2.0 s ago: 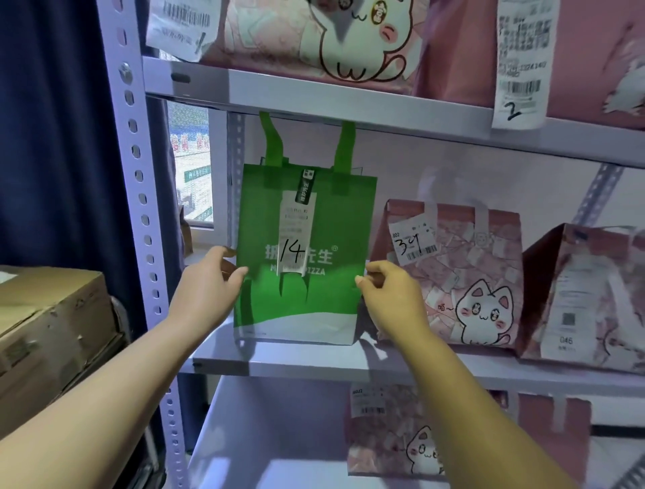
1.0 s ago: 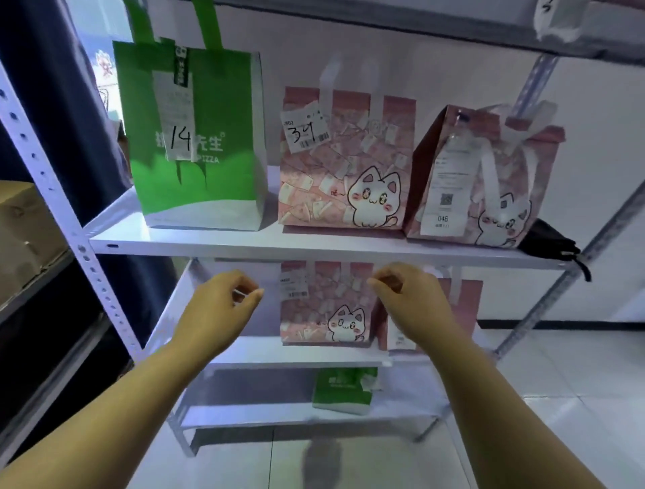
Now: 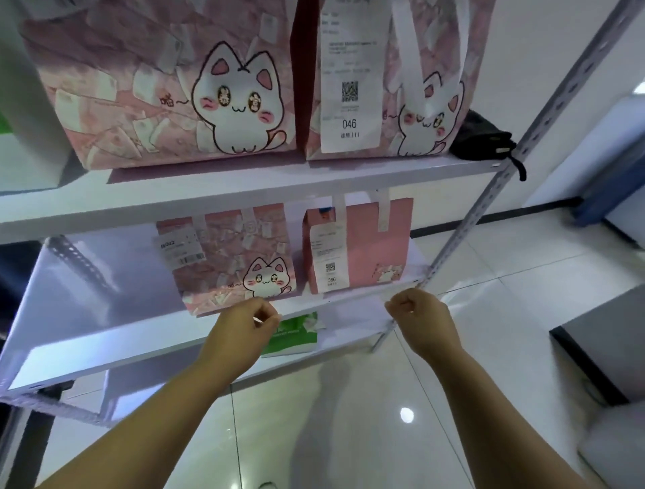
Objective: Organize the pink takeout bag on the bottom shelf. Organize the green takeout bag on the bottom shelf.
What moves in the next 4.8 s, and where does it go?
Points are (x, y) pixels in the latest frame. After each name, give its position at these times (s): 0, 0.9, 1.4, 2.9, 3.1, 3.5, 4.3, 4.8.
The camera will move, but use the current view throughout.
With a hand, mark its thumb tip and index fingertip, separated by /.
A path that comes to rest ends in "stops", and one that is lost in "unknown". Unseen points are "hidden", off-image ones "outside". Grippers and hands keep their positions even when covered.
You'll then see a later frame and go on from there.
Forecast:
plain pink takeout bag with long receipt: (360, 245) (357, 249) (367, 271) (108, 317) (115, 311) (140, 295) (105, 283) (105, 283)
left hand: (279, 316)/(279, 323) (325, 267)/(317, 258) (319, 288)/(320, 284) outside outside (6, 345)/outside (97, 410)/(92, 394) (248, 432)/(241, 419)
right hand: (390, 302)/(393, 313) (403, 255)/(400, 245) (435, 273)/(424, 270) (120, 340)/(131, 306) (112, 338)/(124, 304) (115, 329)/(148, 298) (215, 373)/(219, 366) (336, 388)/(338, 380)

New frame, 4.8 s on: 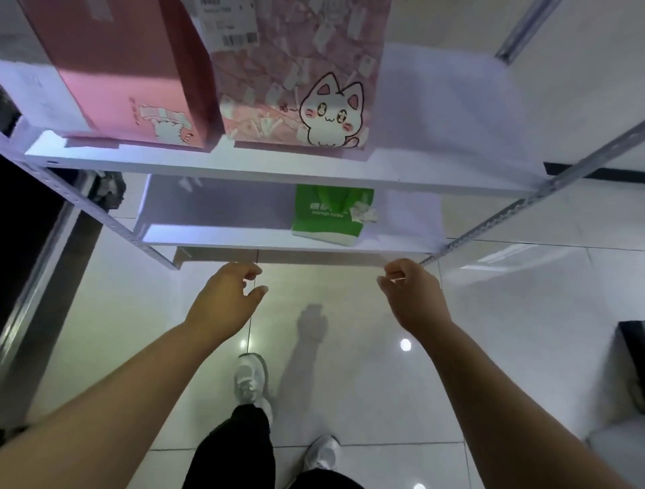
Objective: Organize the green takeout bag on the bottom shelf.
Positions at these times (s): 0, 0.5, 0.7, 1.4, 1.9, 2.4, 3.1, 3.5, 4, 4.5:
green takeout bag with barcode label: (332, 213) (332, 213) (332, 213) (334, 232) (381, 285) (446, 272) (536, 227) (512, 162) (473, 118) (472, 94)
left hand: (265, 285)/(261, 270) (293, 250)/(290, 239) (294, 239)/(281, 220) (300, 247)/(297, 247) (333, 291)/(338, 290) (378, 274)/(377, 273) (430, 243)/(421, 248) (416, 189)/(410, 196) (395, 144)/(396, 142) (405, 139)/(403, 122)
right hand: (380, 276)/(384, 270) (365, 256)/(368, 252) (357, 249)/(365, 238) (363, 259)/(362, 264) (402, 308)/(400, 309) (460, 301)/(457, 305) (556, 275)/(549, 281) (547, 214)/(536, 222) (516, 175)/(512, 157) (484, 152)/(493, 135)

